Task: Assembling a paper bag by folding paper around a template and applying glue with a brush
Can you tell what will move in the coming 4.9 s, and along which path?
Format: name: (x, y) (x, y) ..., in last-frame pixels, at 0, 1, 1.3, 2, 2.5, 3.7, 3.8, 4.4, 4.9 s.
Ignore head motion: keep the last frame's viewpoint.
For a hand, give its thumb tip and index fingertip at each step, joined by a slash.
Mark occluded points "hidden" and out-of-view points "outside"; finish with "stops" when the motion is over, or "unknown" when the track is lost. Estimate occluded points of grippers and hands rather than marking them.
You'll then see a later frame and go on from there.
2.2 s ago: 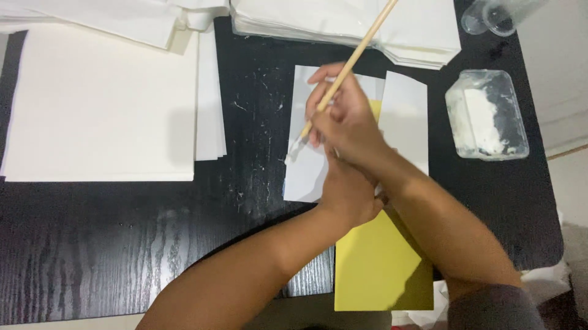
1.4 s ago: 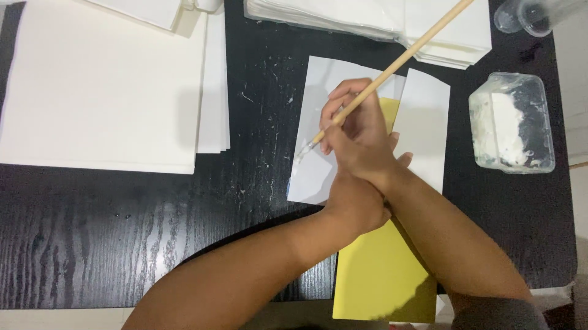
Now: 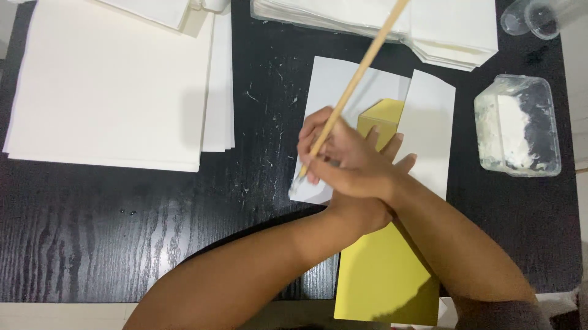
long wooden glue brush: (351, 88) (389, 73) (390, 73) (410, 61) (362, 81) (427, 57) (426, 57) (445, 53) (426, 47)
left hand: (394, 201)/(382, 183) (403, 201)/(383, 186) (401, 202)/(382, 187) (404, 198)/(392, 167) (396, 200)/(386, 182) (406, 196)/(397, 166) (402, 198)/(392, 165) (402, 199)/(393, 161) (405, 198)/(401, 164)
right hand: (308, 159)/(304, 129) (328, 131)/(331, 105) (332, 135)/(330, 104) (342, 100)/(357, 81) (319, 152)/(317, 119) (346, 94)/(364, 75) (340, 100)/(357, 79) (342, 92)/(361, 75) (357, 70)/(375, 66)

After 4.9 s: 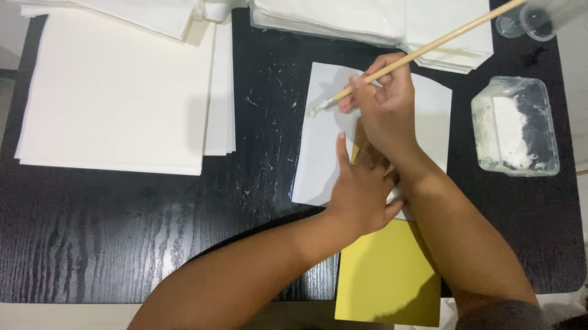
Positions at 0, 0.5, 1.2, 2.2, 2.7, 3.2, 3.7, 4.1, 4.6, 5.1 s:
long wooden glue brush: (418, 54) (377, 70) outside outside outside outside (438, 45) (367, 56) (381, 53) (372, 58)
left hand: (404, 201)/(399, 167) (403, 200)/(395, 169) (410, 201)/(419, 159) (409, 199)/(417, 160) (409, 199)/(417, 159) (408, 200)/(417, 159) (409, 200)/(412, 159) (403, 197)/(398, 163) stops
right hand: (353, 77)/(371, 73) (329, 111)/(344, 102) outside outside outside outside (412, 45)/(435, 29) (340, 66)/(345, 53) (349, 63)/(359, 50) (344, 69)/(350, 54)

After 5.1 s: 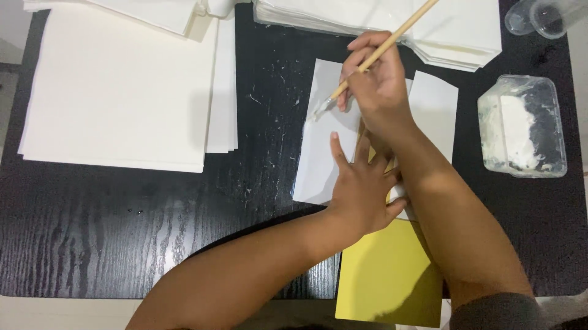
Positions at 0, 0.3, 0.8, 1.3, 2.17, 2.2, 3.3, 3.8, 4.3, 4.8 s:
long wooden glue brush: (375, 55) (399, 40) (404, 44) (415, 43) (440, 48) (439, 47) (437, 35) (435, 51) (433, 42) (400, 77)
right hand: (345, 67)/(352, 51) (350, 57)/(355, 43) (354, 60)/(365, 49) (354, 61)/(364, 50) (346, 80)/(351, 59) (345, 82)/(353, 60) (363, 51)/(372, 41) (351, 53)/(351, 46) (341, 61)/(346, 56) (343, 60)/(336, 64)

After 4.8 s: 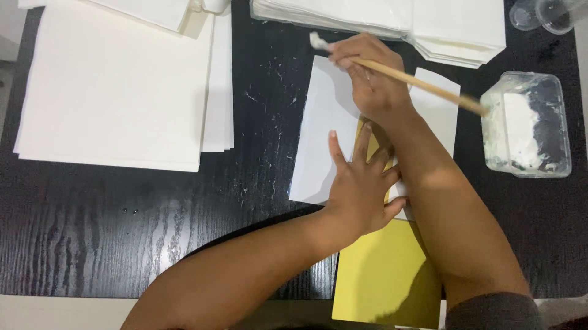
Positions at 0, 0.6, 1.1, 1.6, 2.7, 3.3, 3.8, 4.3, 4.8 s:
long wooden glue brush: (398, 75) (417, 56) (458, 30) (400, 76) (576, 62) outside (548, 117) (557, 131) (557, 131)
left hand: (405, 198)/(402, 159) (405, 199)/(402, 159) (408, 198)/(406, 158) (406, 198)/(403, 155) (412, 202)/(418, 157) (412, 203)/(420, 158) (412, 205)/(417, 162) (411, 204)/(415, 160) (414, 197)/(412, 153)
right hand: (340, 57)/(332, 61) (344, 54)/(340, 54) (367, 41)/(372, 35) (340, 59)/(332, 62) (446, 27)/(437, 29) outside (528, 138)/(552, 89) (459, 136)/(452, 129) (419, 144)/(425, 114)

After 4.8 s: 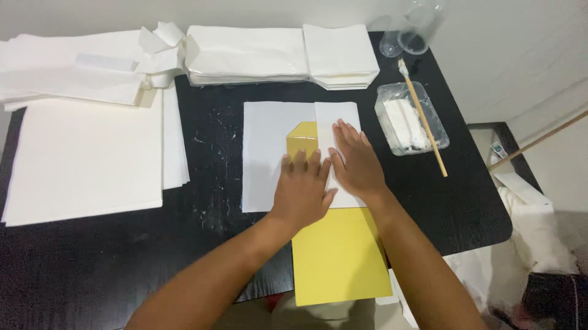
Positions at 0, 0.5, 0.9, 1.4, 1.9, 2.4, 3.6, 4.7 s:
white paper sheet: (304, 155) (304, 155) (304, 155) (305, 153) (309, 158) (318, 154) (327, 154) (301, 147)
left hand: (338, 188)/(328, 155) (289, 112)/(275, 94) (285, 103)/(269, 99) (275, 141)/(249, 115) (286, 197)/(243, 167) (294, 201)/(293, 196) (343, 232)/(329, 185) (333, 122)/(329, 104)

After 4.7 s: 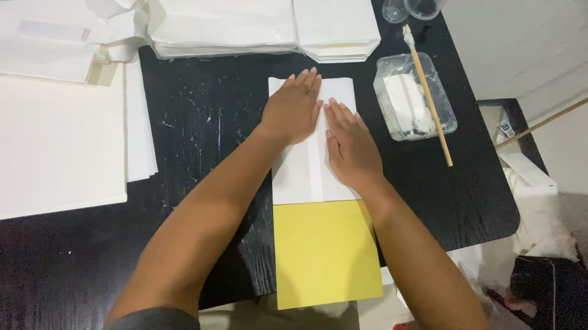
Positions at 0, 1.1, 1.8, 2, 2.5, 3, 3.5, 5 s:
white paper sheet: (315, 140) (315, 140) (315, 140) (315, 140) (315, 140) (315, 140) (315, 140) (289, 137)
left hand: (322, 101)/(320, 80) (290, 237)/(291, 197) (294, 100)/(289, 76) (288, 142)/(284, 106) (289, 160)/(290, 134) (293, 141)/(289, 107) (283, 192)/(279, 186) (264, 112)/(260, 89)
right hand: (330, 131)/(326, 106) (293, 123)/(293, 96) (297, 116)/(295, 92) (298, 117)/(293, 94) (297, 116)/(291, 93) (299, 116)/(293, 93) (298, 117)/(296, 94) (302, 108)/(306, 91)

